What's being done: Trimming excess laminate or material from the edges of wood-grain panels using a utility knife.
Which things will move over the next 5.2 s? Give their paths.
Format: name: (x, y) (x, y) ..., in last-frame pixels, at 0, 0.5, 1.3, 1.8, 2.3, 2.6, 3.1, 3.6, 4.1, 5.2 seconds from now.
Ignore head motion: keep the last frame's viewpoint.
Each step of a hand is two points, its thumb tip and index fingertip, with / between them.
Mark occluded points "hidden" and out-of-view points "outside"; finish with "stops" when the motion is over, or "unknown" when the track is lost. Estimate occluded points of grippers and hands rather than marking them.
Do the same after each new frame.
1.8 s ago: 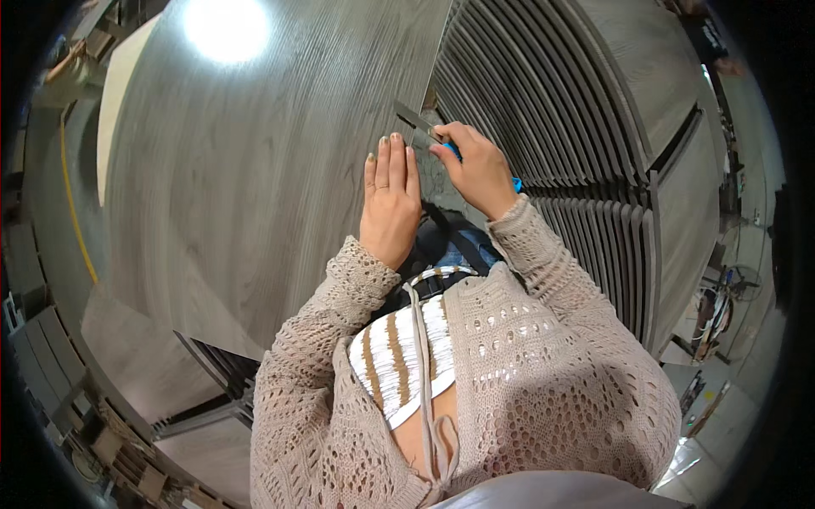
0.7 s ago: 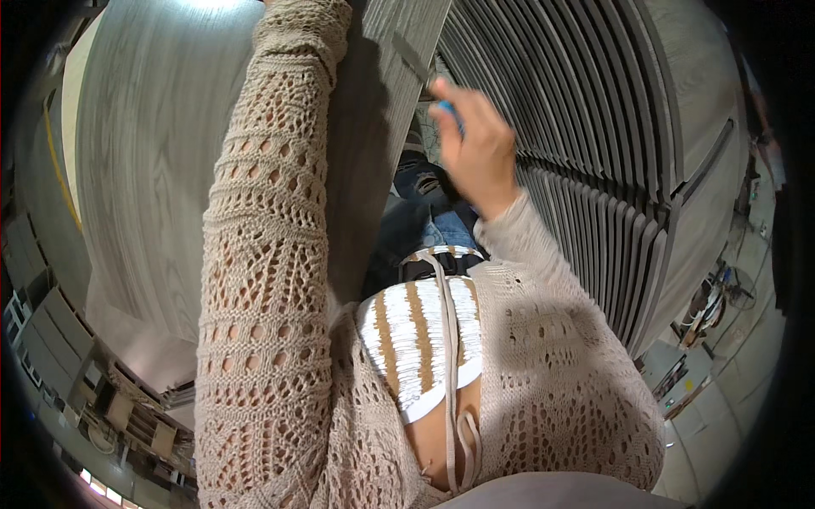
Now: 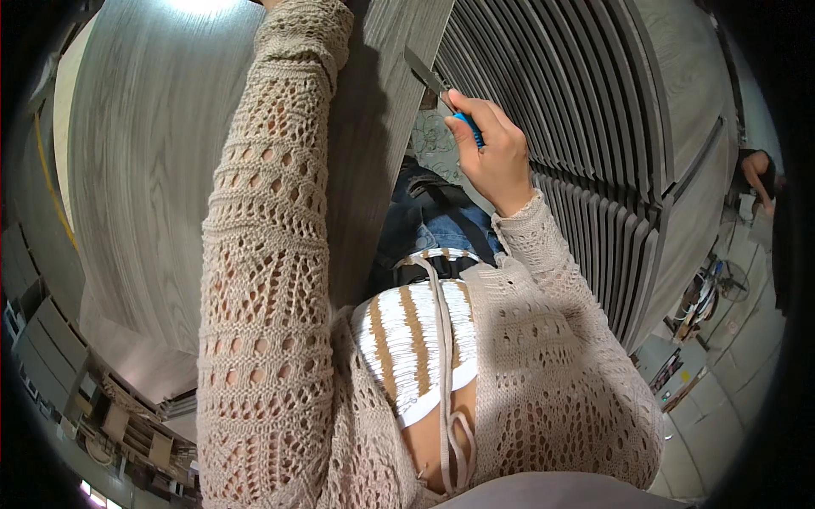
grey wood-grain panel: hidden hidden hidden (225, 113) (231, 123) (246, 105) (257, 102) (263, 100) (242, 87) (243, 60)
blue-handled utility knife: (461, 117) (458, 85) (485, 2) outside outside (453, 11) (446, 82) (462, 67) outside (509, 109)
right hand: (453, 121)/(455, 96) (449, 87)/(454, 66) outside outside outside outside (435, 70)/(426, 57) (441, 45)/(429, 45) outside (512, 85)/(501, 86)

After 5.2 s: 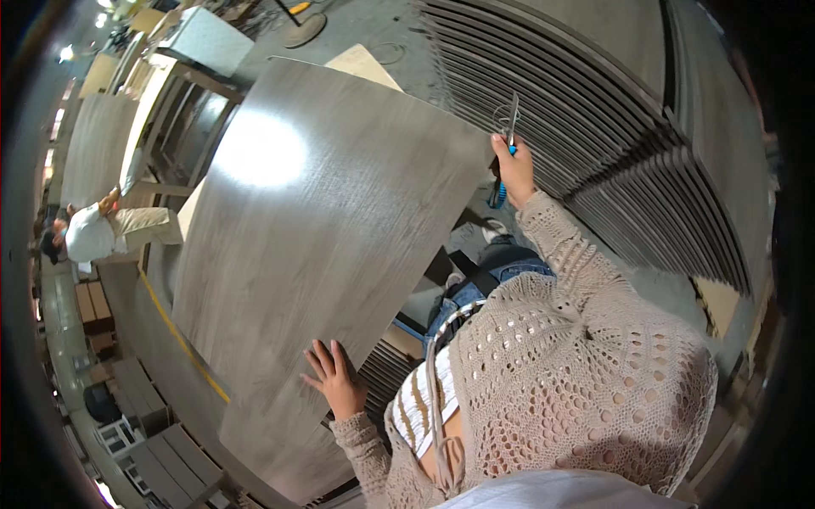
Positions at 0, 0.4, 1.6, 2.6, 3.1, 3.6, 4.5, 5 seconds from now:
grey wood-grain panel: (318, 210) (329, 216) (337, 196) (325, 197) (320, 203) (338, 201) (359, 204) (357, 204)
blue-handled utility knife: (507, 153) (524, 190) (525, 151) (480, 113) (428, 100) (471, 110) (523, 195) (526, 179)
left hand: (350, 371)/(331, 342) (456, 249)/(435, 202) (468, 189)/(461, 150) (466, 207)/(474, 168) (458, 232)/(460, 191) (348, 355)/(341, 335) (363, 252)/(319, 212) (437, 163)/(409, 134)
right hand: (495, 135)/(492, 141) (513, 192)/(519, 176) (512, 153)/(516, 143) (469, 123)/(465, 111) (412, 115)/(418, 102) (446, 116)/(461, 124) (508, 201)/(510, 182) (524, 188)/(514, 168)

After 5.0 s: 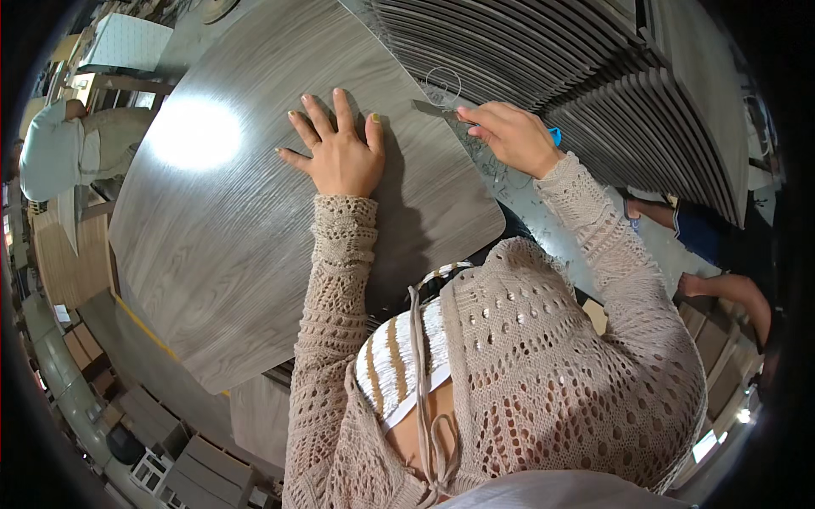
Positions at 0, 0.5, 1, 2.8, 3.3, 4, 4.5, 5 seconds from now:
grey wood-grain panel: (293, 185) (287, 187) (263, 187) hidden (276, 185) (268, 173) (267, 176) (274, 188)
blue-handled utility knife: (478, 121) (442, 73) (398, 1) outside (475, 83) outside outside (378, 15)
left hand: (373, 119)/(335, 93) (382, 128)/(345, 99) (389, 145)/(350, 111) unknown
right hand: (475, 130)/(461, 111) (430, 83)/(422, 66) (363, 6)/outside (361, 8)/(389, 2) (457, 97)/(446, 78) outside outside (312, 34)/(358, 32)

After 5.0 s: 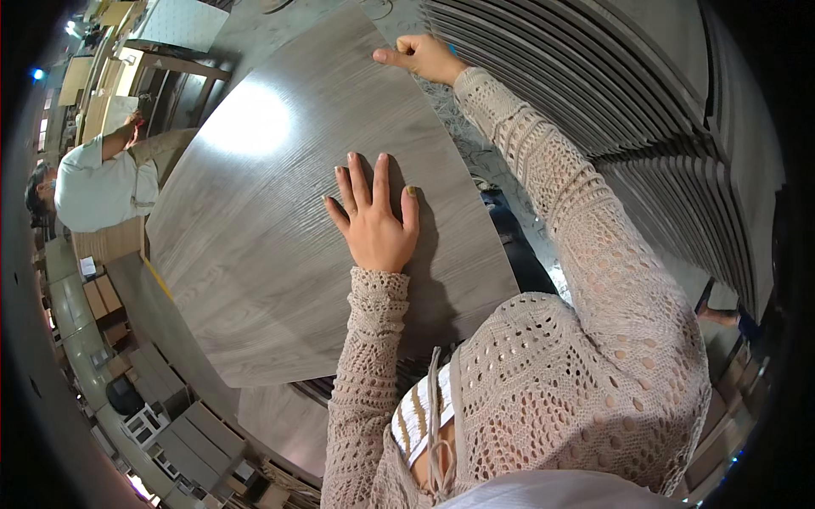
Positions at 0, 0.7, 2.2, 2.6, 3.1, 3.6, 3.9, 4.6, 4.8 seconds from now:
grey wood-grain panel: (325, 204) hidden (328, 180) (324, 184) (306, 174) (332, 132) (327, 123) (328, 103) (337, 112)
blue-handled utility knife: (436, 50) (429, 33) (470, 103) (517, 192) (493, 161) (563, 147) (569, 127) (523, 12) (513, 21)
right hand: (372, 62)/(416, 64) (367, 25)/(401, 38) (411, 106)/(448, 110) (463, 232)/(499, 214) (477, 153)/(491, 171) (570, 133)/(561, 148) (579, 113)/(571, 130) outside/(504, 15) (488, 15)/(511, 30)

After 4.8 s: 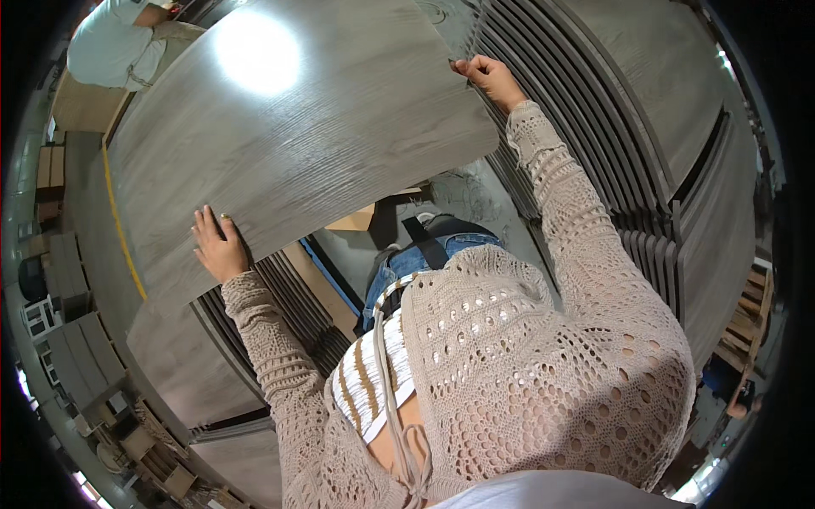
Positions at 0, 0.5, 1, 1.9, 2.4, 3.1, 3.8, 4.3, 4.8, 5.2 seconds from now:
grey wood-grain panel: (306, 127) (307, 131) (316, 126) (356, 127) (338, 131) (342, 144) (340, 144) (326, 149) (344, 145) (319, 165)
blue-handled utility knife: (478, 74) (502, 194) (519, 171) (504, 179) (536, 183) (456, 215) (510, 141) (430, 212) (444, 211) (418, 230)
left hand: (225, 217)/(204, 206) (215, 227)/(197, 215) (236, 230)/(215, 209) (303, 193)/(304, 164) (189, 253)/(196, 250) (203, 275)/(214, 266) (260, 287)/(273, 272) (246, 271)/(255, 264) (254, 265)/(272, 257) (246, 315)/(262, 302)
right hand: (458, 66)/(473, 82) (462, 189)/(484, 193) (498, 144)/(504, 161) (501, 166)/(495, 178) (530, 152)/(531, 166) (447, 197)/(450, 213) (497, 119)/(500, 134) (403, 192)/(420, 203) (435, 190)/(440, 206) (413, 207)/(414, 221)

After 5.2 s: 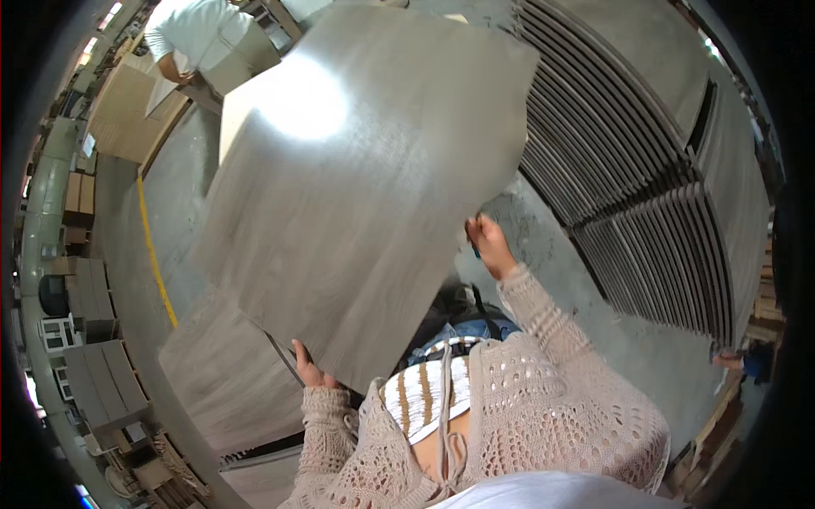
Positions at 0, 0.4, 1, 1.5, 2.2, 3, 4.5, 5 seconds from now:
grey wood-grain panel: (363, 178) (371, 166) (370, 183) (371, 185) (394, 175) (384, 176) (408, 177) (377, 173)
blue-handled utility knife: (475, 239) (493, 163) (499, 161) (493, 233) (514, 234) (512, 287) (578, 164) (574, 198)
left hand: (296, 337)/(314, 324) (364, 299)/(383, 298) (364, 325)/(385, 329) (371, 313)/(392, 308) (407, 275)/(428, 279) (397, 269)/(417, 268) (299, 303)/(310, 306) (269, 295)/(284, 293)
right hand: (468, 215)/(470, 230) (480, 130)/(478, 153) (486, 142)/(488, 159) (470, 234)/(484, 239) (487, 240)/(509, 241) (473, 294)/(494, 293) (563, 147)/(565, 164) (539, 192)/(555, 200)

